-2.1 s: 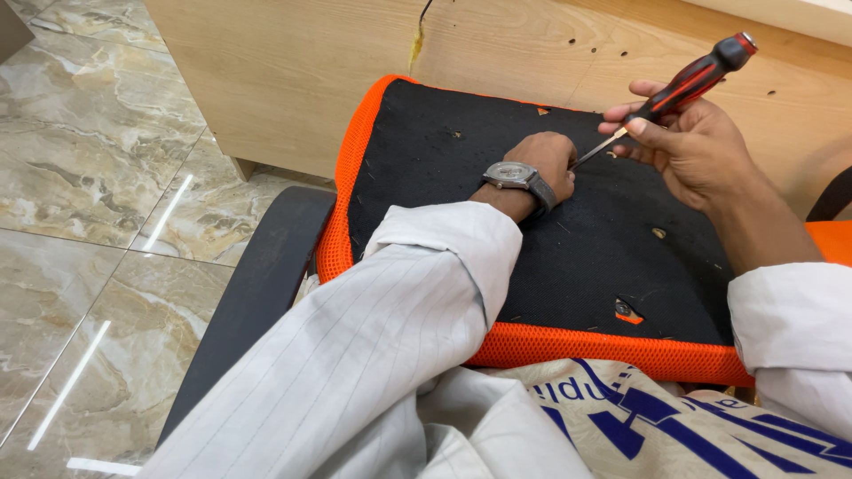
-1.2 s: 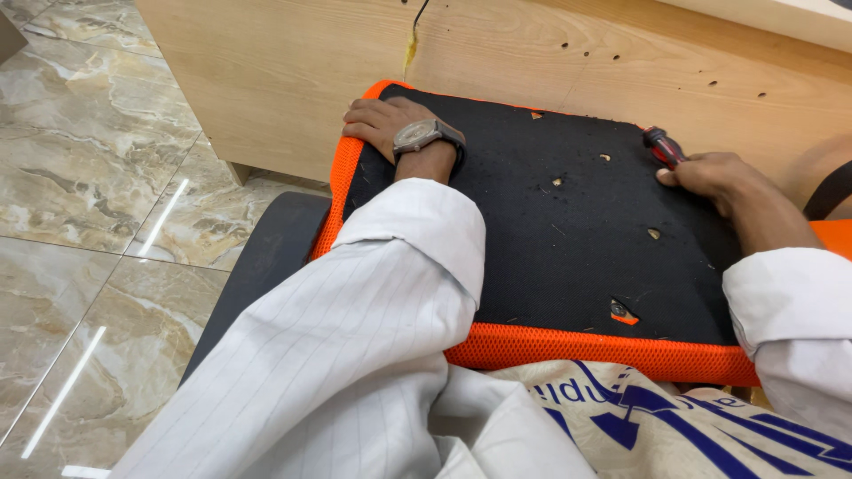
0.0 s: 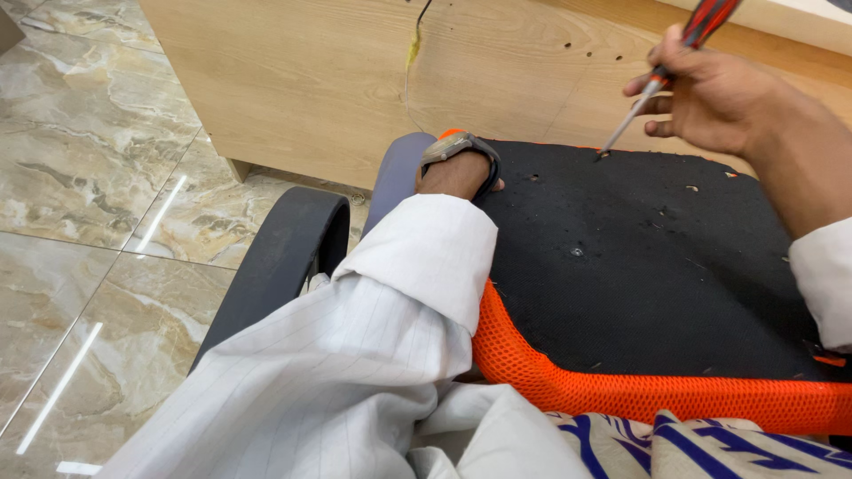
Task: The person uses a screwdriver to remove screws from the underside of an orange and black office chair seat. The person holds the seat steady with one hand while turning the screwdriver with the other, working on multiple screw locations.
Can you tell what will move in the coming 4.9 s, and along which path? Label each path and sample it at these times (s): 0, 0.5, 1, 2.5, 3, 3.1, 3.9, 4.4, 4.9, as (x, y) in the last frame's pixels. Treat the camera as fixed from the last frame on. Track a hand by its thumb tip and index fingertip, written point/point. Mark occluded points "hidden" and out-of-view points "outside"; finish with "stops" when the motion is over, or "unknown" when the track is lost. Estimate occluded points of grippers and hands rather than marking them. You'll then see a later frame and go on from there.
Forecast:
red and black screwdriver: (672, 64) (597, 97) (584, 93) (612, 99) (616, 102) (615, 100) (619, 99) (612, 102) (592, 98)
orange and black chair seat: (659, 259) (642, 256) (627, 235) (606, 219) (606, 221) (605, 221) (608, 220) (600, 217) (598, 217)
small black screw: (600, 157) (534, 204) (537, 210) hidden hidden hidden hidden hidden hidden
left hand: (504, 206)/(465, 169) (501, 191)/(463, 161) (490, 193)/(456, 165) (544, 208)/(546, 181) (543, 208)/(545, 195) (543, 207)/(542, 197) (543, 210)/(548, 196) (541, 207)/(535, 199) (556, 190)/(547, 183)
right hand: (670, 37)/(661, 72) (581, 107)/(578, 118) (574, 101)/(569, 111) (596, 106)/(598, 104) (603, 112)/(605, 104) (600, 115)/(600, 102) (598, 114)/(594, 96) (594, 113)/(590, 94) (587, 102)/(576, 93)

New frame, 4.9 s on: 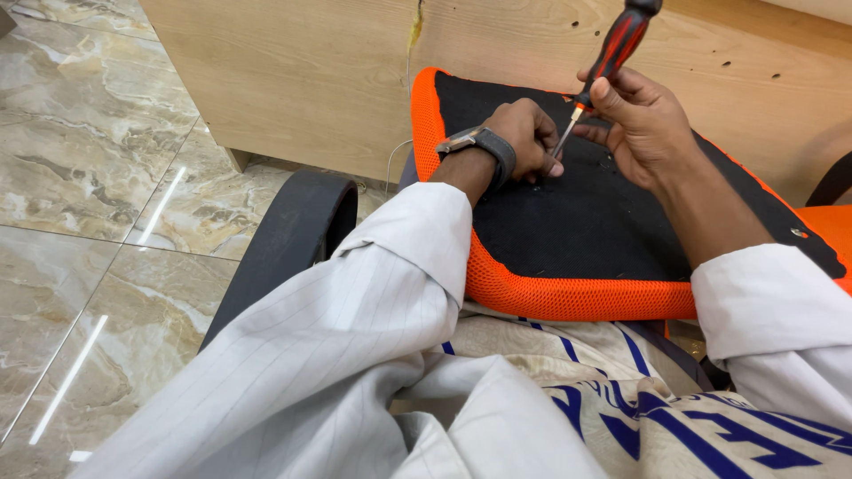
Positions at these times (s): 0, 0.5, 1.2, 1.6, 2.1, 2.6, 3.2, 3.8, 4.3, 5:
red and black screwdriver: (599, 77) (616, 76) (611, 81) (621, 83) (622, 85) (632, 95) (630, 92) (627, 91) (626, 91) (637, 98)
left hand: (561, 171)/(552, 164) (566, 167)/(554, 164) (560, 178)/(554, 162) (562, 187)/(549, 170) (559, 191)/(553, 176) (563, 190)/(555, 174) (557, 185)/(555, 168) (554, 199)/(553, 184) (552, 199)/(548, 188) (555, 194)/(547, 177)
right hand: (595, 81)/(583, 72) (610, 90)/(595, 73) (605, 93)/(595, 90) (620, 110)/(605, 94) (624, 111)/(610, 105) (627, 123)/(619, 97) (630, 104)/(618, 80) (617, 115)/(604, 95) (613, 112)/(599, 99) (622, 98)/(609, 90)

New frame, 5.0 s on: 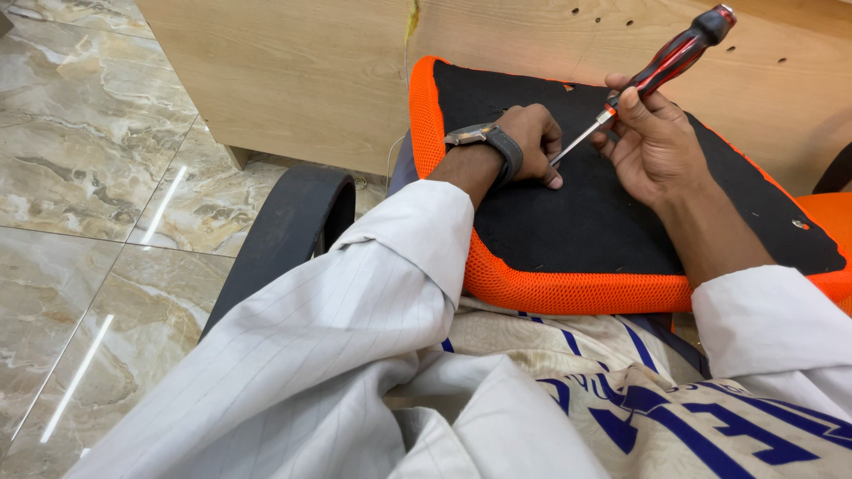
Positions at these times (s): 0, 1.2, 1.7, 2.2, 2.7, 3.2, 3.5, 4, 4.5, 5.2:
red and black screwdriver: (640, 87) (638, 81) (642, 86) (645, 88) (645, 85) (648, 85) (627, 78) (628, 78) (620, 71) (633, 77)
left hand: (556, 187)/(548, 169) (566, 172)/(565, 155) (557, 183)/(556, 163) (556, 187)/(559, 165) (561, 185)/(563, 162) (559, 182)/(564, 159) (557, 181)/(562, 160) (561, 193)/(542, 169) (562, 169)/(568, 152) (563, 182)/(560, 157)
right hand: (625, 87)/(612, 79) (617, 90)/(608, 82) (621, 100)/(612, 82) (625, 95)/(620, 72) (624, 93)/(622, 75) (627, 93)/(623, 71) (629, 109)/(622, 72) (634, 98)/(622, 69) (624, 99)/(609, 79) (618, 88)/(601, 70)

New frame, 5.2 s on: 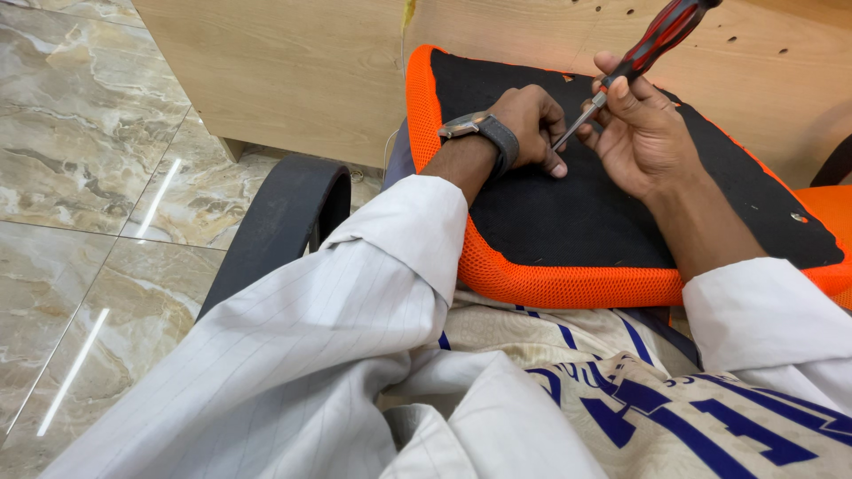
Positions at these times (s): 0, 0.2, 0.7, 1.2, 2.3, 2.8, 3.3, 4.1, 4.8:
red and black screwdriver: (631, 67) (623, 65) (621, 63) (636, 71) (775, 79) (829, 95) outside outside outside
orange and black chair seat: (599, 180) (598, 179) (597, 179) (601, 181) (718, 182) (757, 204) (769, 211) (786, 217) (785, 217)
left hand: (560, 175)/(557, 149) (563, 166)/(570, 143) (571, 160)/(569, 147) (568, 170)/(565, 151) (669, 173)/(673, 153) (702, 184)/(710, 164) (723, 186)/(739, 167) (736, 195)/(750, 178) (749, 182)/(765, 171)
right hand: (616, 78)/(598, 59) (624, 85)/(620, 45) (626, 83)/(611, 59) (630, 83)/(631, 55) (766, 86)/(766, 71) (818, 99)/(812, 90) outside/(844, 108) outside outside

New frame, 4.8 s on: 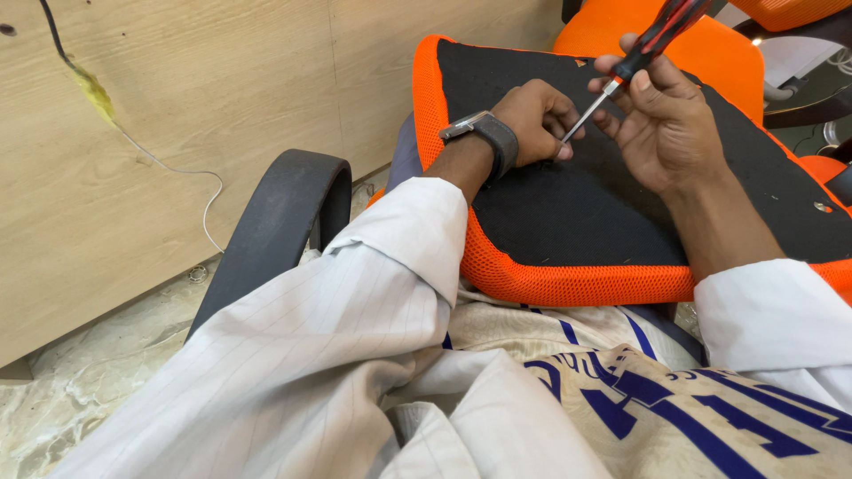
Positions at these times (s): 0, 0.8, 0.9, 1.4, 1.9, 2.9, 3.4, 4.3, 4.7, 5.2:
red and black screwdriver: (636, 57) (648, 57) (649, 58) (644, 58) (648, 60) (656, 60) (639, 56) (652, 59) (639, 53) (646, 56)
left hand: (571, 155)/(577, 137) (569, 161)/(571, 136) (570, 160)/(572, 136) (570, 161)/(570, 142) (567, 170)/(568, 146) (571, 169)/(566, 146) (571, 168)/(557, 146) (566, 166)/(568, 144) stops
right hand: (643, 76)/(630, 49) (647, 61)/(625, 55) (645, 65)/(630, 54) (644, 67)/(626, 54) (647, 67)/(644, 35) (648, 65)/(634, 40) (636, 77)/(636, 36) (633, 64)/(644, 35) stops

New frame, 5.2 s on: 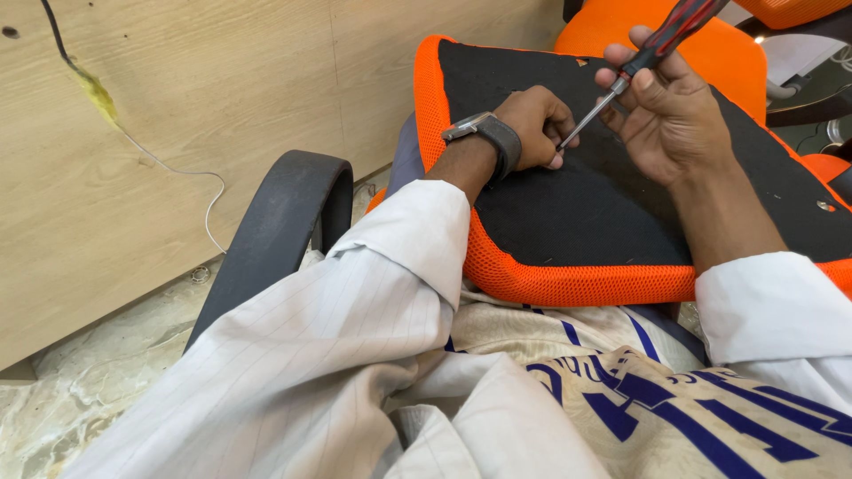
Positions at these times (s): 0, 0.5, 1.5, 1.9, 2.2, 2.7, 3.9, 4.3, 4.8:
red and black screwdriver: (643, 59) (639, 58) (654, 67) (657, 71) (659, 70) (665, 68) (630, 62) (647, 69) (664, 75)
left hand: (562, 164)/(573, 142) (565, 166)/(572, 144) (565, 175)/(569, 150) (565, 178)/(570, 154) (567, 175)/(572, 151) (568, 177)/(575, 153) (558, 175)/(573, 156) (555, 176)/(558, 161) (564, 165)/(579, 153)
right hand: (641, 69)/(641, 35) (649, 68)/(640, 48) (629, 86)/(629, 60) (640, 90)/(643, 50) (646, 86)/(650, 49) (654, 83)/(653, 44) (641, 80)/(625, 50) (629, 85)/(623, 72) (654, 94)/(647, 59)

